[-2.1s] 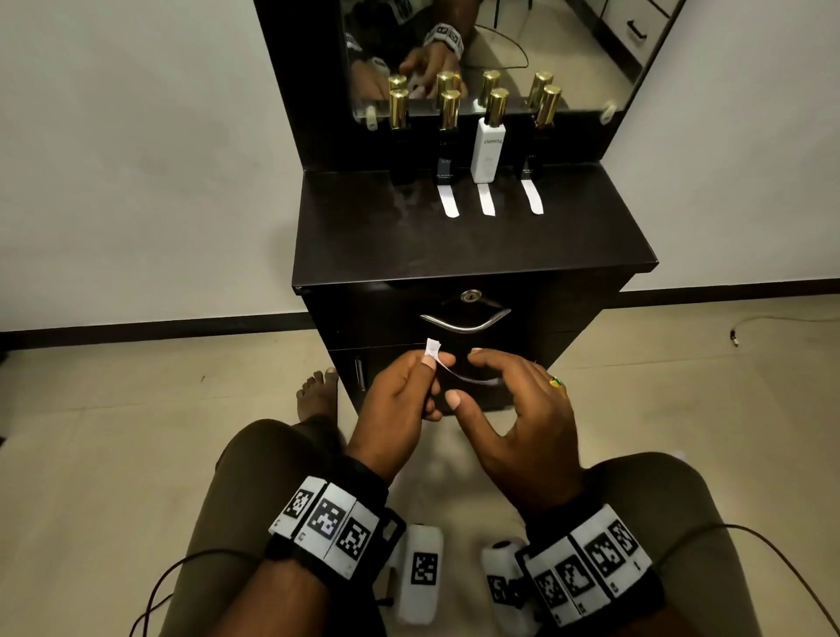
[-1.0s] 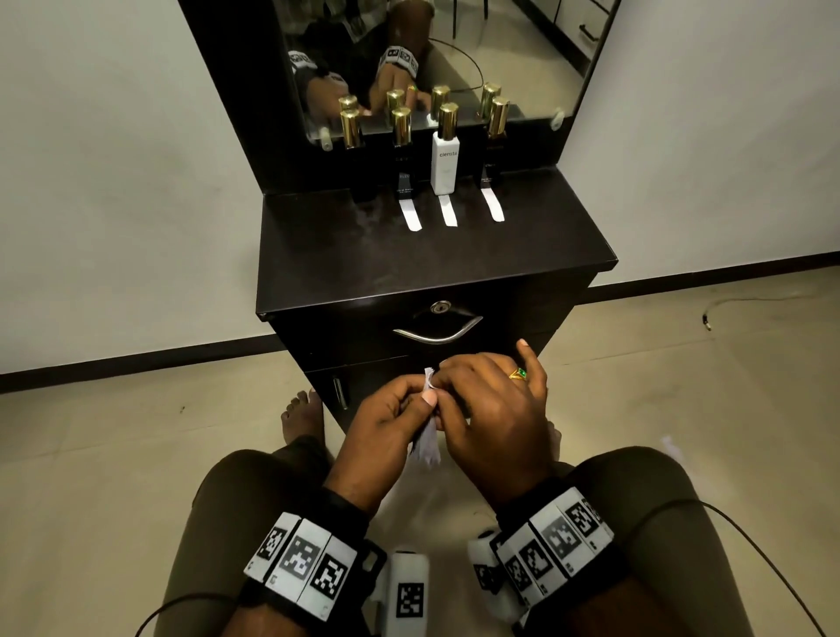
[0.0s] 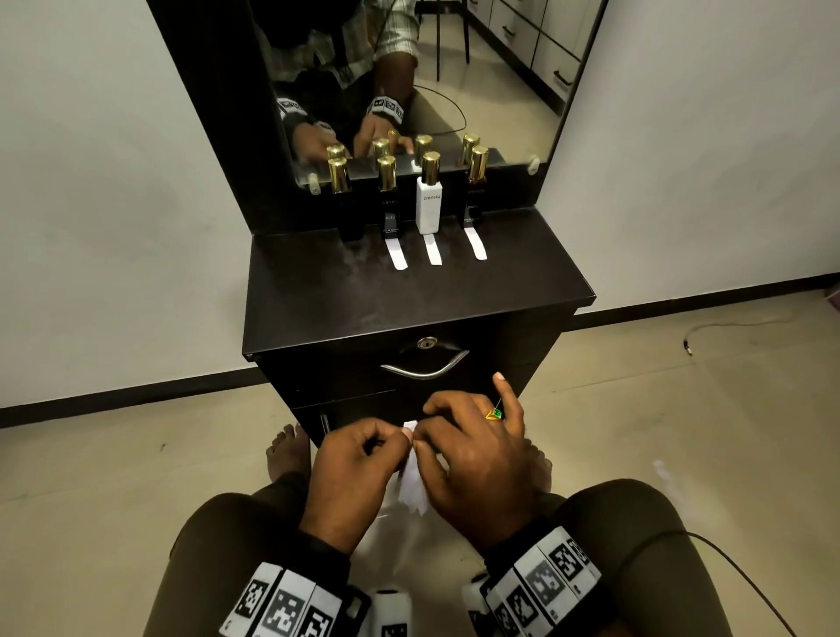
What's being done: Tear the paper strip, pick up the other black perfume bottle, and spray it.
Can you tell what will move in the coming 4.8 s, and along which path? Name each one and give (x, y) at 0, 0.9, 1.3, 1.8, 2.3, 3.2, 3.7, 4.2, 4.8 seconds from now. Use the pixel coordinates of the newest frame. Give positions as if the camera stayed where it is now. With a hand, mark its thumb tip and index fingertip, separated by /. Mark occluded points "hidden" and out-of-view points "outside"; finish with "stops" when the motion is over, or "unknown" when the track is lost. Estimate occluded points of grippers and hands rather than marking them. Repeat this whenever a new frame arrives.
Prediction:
bundle of white paper strips: (412, 473) (419, 466) (414, 460) (407, 459) (424, 456) (422, 457) (534, 249) (524, 234) (524, 223)
single white paper strip: hidden hidden (471, 436) (435, 421) (433, 427) (435, 442) (430, 426) (445, 440) (438, 442)
left hand: (403, 432)/(414, 447) (400, 426)/(416, 433) (391, 417)/(408, 422) (404, 427)/(415, 419) (435, 427)/(439, 419) (400, 410)/(411, 413) (394, 404)/(413, 423) (404, 417)/(420, 428) (401, 413)/(420, 422)
right hand: (418, 434)/(421, 440) (421, 431)/(422, 429) (442, 417)/(439, 413) (446, 420)/(441, 397) (445, 423)/(448, 409) (423, 440)/(411, 441) (535, 243)/(541, 244) (522, 242)/(539, 240) (518, 225)/(546, 237)

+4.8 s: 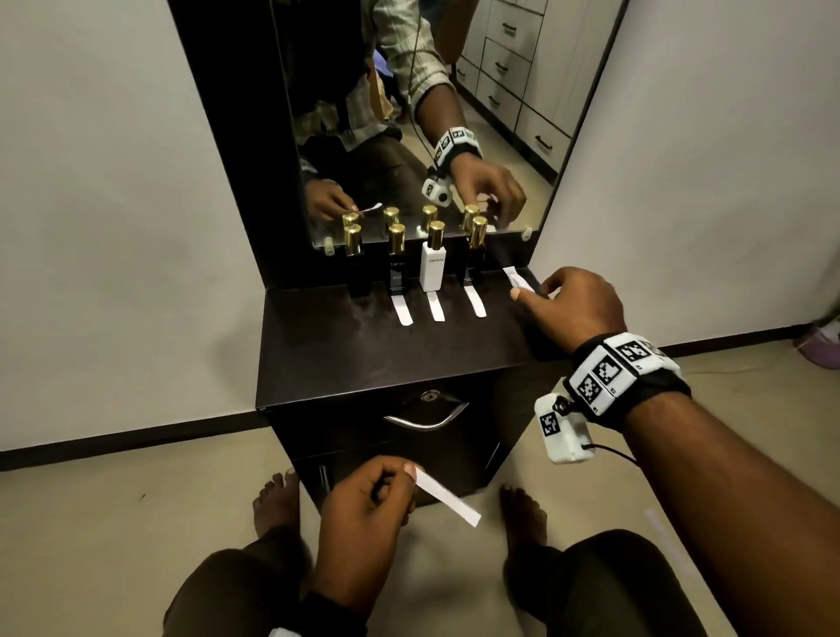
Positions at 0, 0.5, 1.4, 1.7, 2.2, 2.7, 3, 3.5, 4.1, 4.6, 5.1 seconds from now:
single white paper strip: (446, 496) (432, 476) (398, 439) (326, 406) (298, 400) (313, 403) (316, 398) (416, 459) (411, 443) (391, 431) (422, 451)
black perfume bottle: (357, 276) (357, 276) (357, 276) (357, 276) (358, 276) (362, 289) (406, 386) (441, 482) (434, 481) (424, 456) (442, 471)
gold perfume cap: (353, 239) (353, 239) (353, 239) (353, 239) (356, 237) (370, 251) (423, 341) (466, 449) (530, 350) (521, 336) (521, 336)
left hand: (410, 466)/(428, 476) (392, 468)/(407, 472) (378, 470)/(394, 457) (320, 445)/(306, 425) (300, 443)/(310, 422) (317, 444)/(328, 422) (323, 446)/(341, 411) (436, 510)/(428, 469) (434, 503)/(422, 460) (420, 491)/(405, 447) (433, 484)/(429, 460)
right hand: (516, 286)/(541, 297) (443, 485)/(440, 494) (414, 409)/(424, 423) (373, 297)/(370, 268) (364, 254)/(345, 218) (359, 256)/(355, 240) (420, 342)/(416, 322) (455, 462)/(462, 427) (518, 363)/(527, 333) (522, 341)/(540, 314) (461, 467)/(441, 435)

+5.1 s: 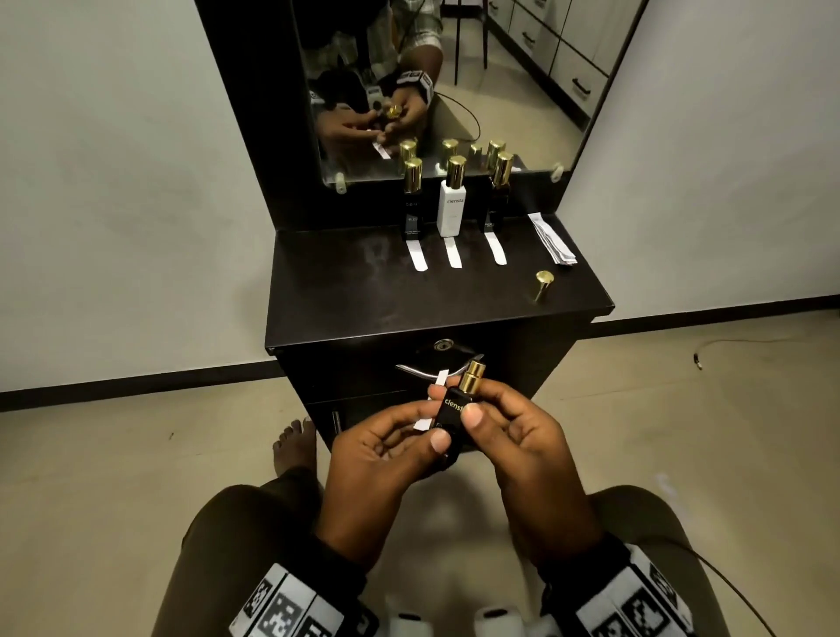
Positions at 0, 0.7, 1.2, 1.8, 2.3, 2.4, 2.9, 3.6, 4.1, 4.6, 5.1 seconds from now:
single white paper strip: (432, 398) (457, 408) (468, 431) (449, 413) (433, 406) (429, 410) (423, 417) (430, 399) (422, 392) (428, 387) (442, 387)
black perfume bottle: (451, 420) (511, 446) (527, 443) (504, 441) (491, 438) (479, 443) (465, 452) (507, 434) (477, 433) (477, 429) (460, 419)
left hand: (441, 430)/(438, 408) (425, 435)/(452, 433) (441, 445)/(445, 409) (412, 426)/(420, 423) (398, 418)/(403, 415) (399, 418)/(405, 416) (399, 421)/(409, 419) (396, 415)/(403, 411) (393, 414)/(409, 401) (440, 439)/(426, 397) (455, 452)/(440, 396)
right hand: (471, 414)/(452, 382) (487, 403)/(487, 396) (498, 408)/(512, 398) (504, 417)/(494, 380) (464, 428)/(467, 384) (453, 435)/(456, 391) (439, 448)/(442, 405) (473, 425)/(502, 398) (491, 413)/(477, 386) (484, 413)/(477, 377) (468, 410)/(462, 376)

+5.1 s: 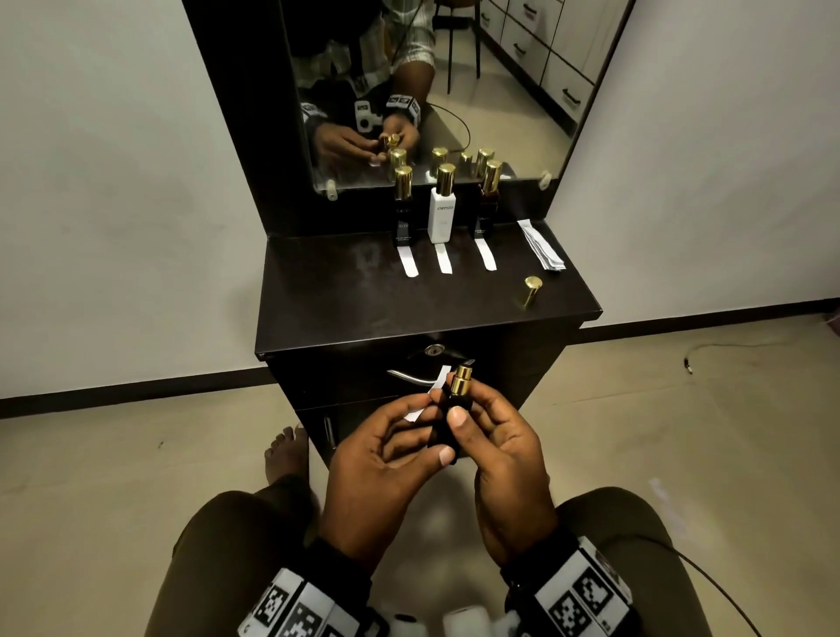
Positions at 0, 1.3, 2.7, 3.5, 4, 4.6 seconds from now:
single white paper strip: (432, 391) (417, 386) (395, 300) (367, 273) (368, 267) (366, 255)
black perfume bottle: (450, 423) (429, 421) (457, 427) stops
gold perfume cap: (530, 290) (467, 355) (486, 387) stops
left hand: (445, 457)/(430, 401) (426, 450)/(414, 402) (377, 350)/(391, 321) (367, 282)/(353, 249) (376, 279)/(366, 236) (365, 260)/(353, 211)
right hand: (458, 414)/(452, 381) (473, 361)/(482, 343) (467, 424)/(489, 376) (466, 427)/(486, 380) (464, 427)/(485, 377) (469, 423)/(491, 371)

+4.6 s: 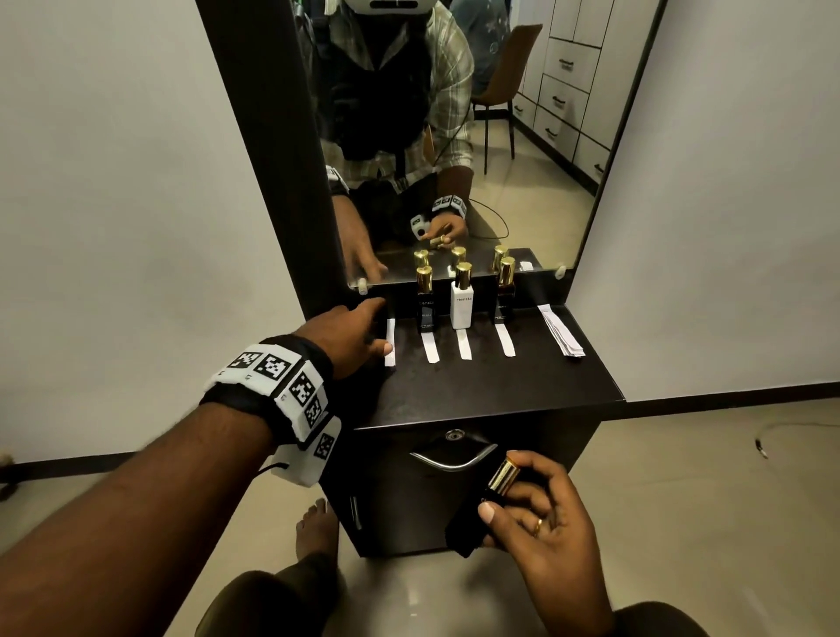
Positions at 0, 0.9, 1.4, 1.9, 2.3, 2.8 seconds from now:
black perfume bottle: (474, 521) (390, 376) (382, 309) stops
gold perfume cap: (503, 475) (413, 339) (382, 273) stops
left hand: (388, 347)/(381, 301) (386, 400)/(381, 365) (410, 446)/(372, 365) (411, 455)/(369, 360) stops
right hand: (483, 517)/(505, 462) (415, 332)/(421, 317) (379, 268)/(391, 259) (376, 274)/(385, 263) stops

